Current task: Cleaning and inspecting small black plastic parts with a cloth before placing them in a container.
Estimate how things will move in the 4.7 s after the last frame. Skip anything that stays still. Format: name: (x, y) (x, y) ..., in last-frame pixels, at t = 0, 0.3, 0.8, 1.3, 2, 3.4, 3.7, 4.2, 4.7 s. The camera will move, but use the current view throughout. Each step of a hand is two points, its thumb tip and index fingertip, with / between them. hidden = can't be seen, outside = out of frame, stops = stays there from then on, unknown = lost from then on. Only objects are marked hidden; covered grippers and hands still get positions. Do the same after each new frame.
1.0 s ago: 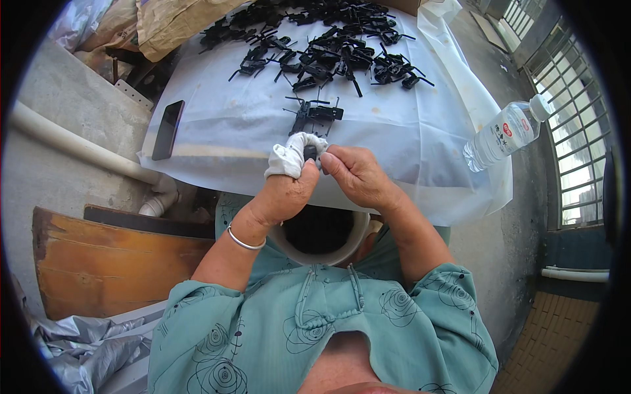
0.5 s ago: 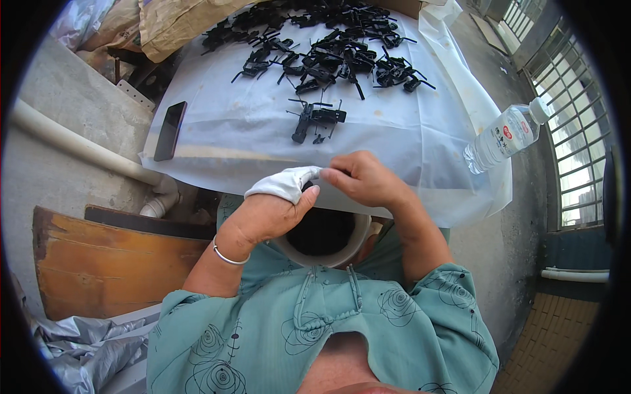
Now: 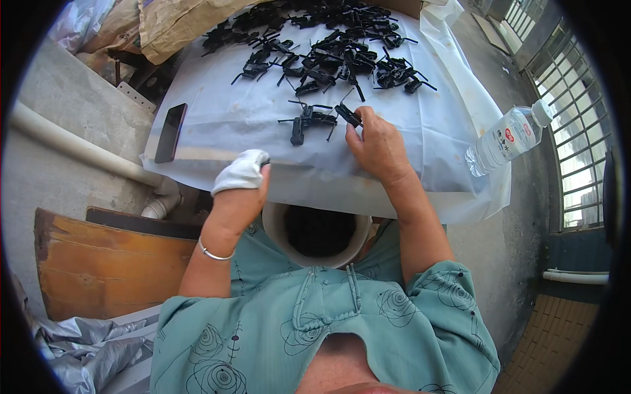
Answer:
small black plastic part: (348, 115) (313, 173) (323, 148) (340, 152) (310, 161) (302, 170) (266, 198) hidden hidden
small black plastic part: (298, 131) (298, 131) (298, 131) (298, 131) (298, 131) (298, 131) (298, 131) (292, 127) (302, 148)
left hand: (266, 167)/(265, 160) (258, 164)/(254, 142) (323, 157)/(325, 140) (327, 169)/(334, 148) (311, 165)/(313, 145) (304, 182)/(308, 164) (266, 206)/(278, 192) (298, 136)/(287, 119) (304, 157)/(285, 138)
right hand: (350, 127)/(359, 115) (322, 178)/(327, 165) (317, 186)/(313, 161) (327, 153)/(335, 153) (316, 156)/(318, 172) (305, 172)/(309, 184) (319, 158)/(328, 175) (329, 153)/(336, 152) (316, 165)/(323, 169)

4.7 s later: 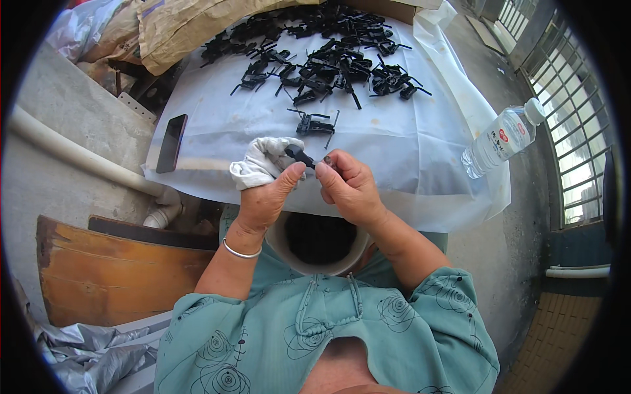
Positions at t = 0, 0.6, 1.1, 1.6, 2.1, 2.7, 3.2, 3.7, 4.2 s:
small black plastic part: (300, 156) (313, 160) (311, 168) (312, 170) (302, 172) hidden hidden hidden hidden
small black plastic part: (321, 127) (321, 127) (321, 127) (321, 127) (321, 127) (306, 136) (313, 155) (308, 162) (289, 146)
left hand: (303, 165)/(284, 147) (315, 173)/(316, 155) (315, 174)/(313, 150) (312, 178)/(322, 155) (306, 182)/(309, 165) (305, 141)/(299, 125) (317, 167)/(316, 147) (312, 164)/(312, 146) (296, 151)/(296, 132)
right hand: (314, 172)/(322, 175) (330, 159)/(333, 164) (319, 165)/(323, 177) (318, 172)/(325, 173) (309, 172)/(316, 181) (334, 157)/(331, 153) (320, 153)/(323, 164) (314, 156)/(314, 172) (324, 161)/(325, 156)

